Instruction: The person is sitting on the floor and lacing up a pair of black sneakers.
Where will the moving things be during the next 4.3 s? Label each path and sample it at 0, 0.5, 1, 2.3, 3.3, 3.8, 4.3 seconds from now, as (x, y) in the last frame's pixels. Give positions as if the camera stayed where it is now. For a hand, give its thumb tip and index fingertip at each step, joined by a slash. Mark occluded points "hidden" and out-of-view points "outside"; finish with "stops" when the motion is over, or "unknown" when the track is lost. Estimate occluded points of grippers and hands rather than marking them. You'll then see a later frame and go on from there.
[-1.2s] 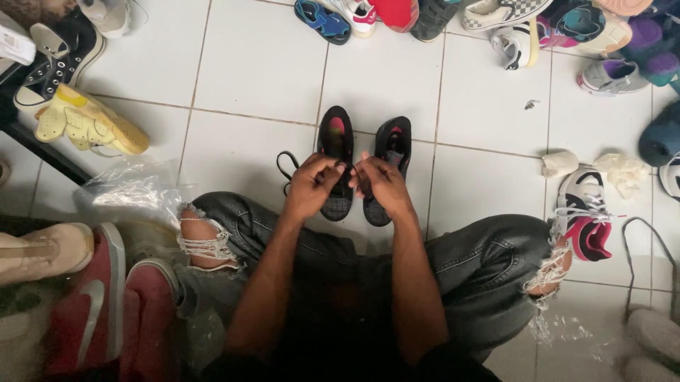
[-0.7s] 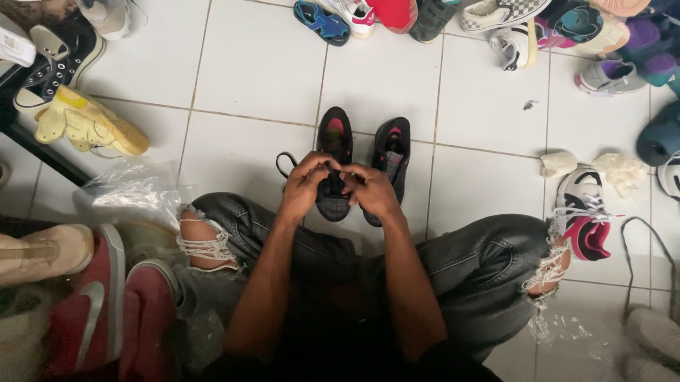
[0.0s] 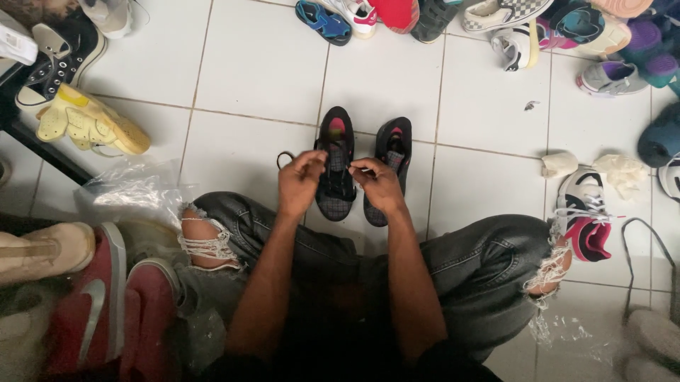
black shoelace: (334, 175) (338, 169) (332, 168) (334, 160) (338, 173) stops
left hand: (322, 159)/(325, 154) (343, 170)/(338, 165) (327, 157)/(323, 157) (343, 171)/(338, 160) (335, 161)/(340, 173) (326, 155)/(331, 159) (316, 151)/(320, 151)
right hand: (351, 168)/(352, 163) (342, 172)/(342, 165) (341, 173)/(342, 167) (347, 175)/(350, 152) (365, 171)/(353, 167) (357, 189)/(349, 186) (367, 177)/(361, 181)

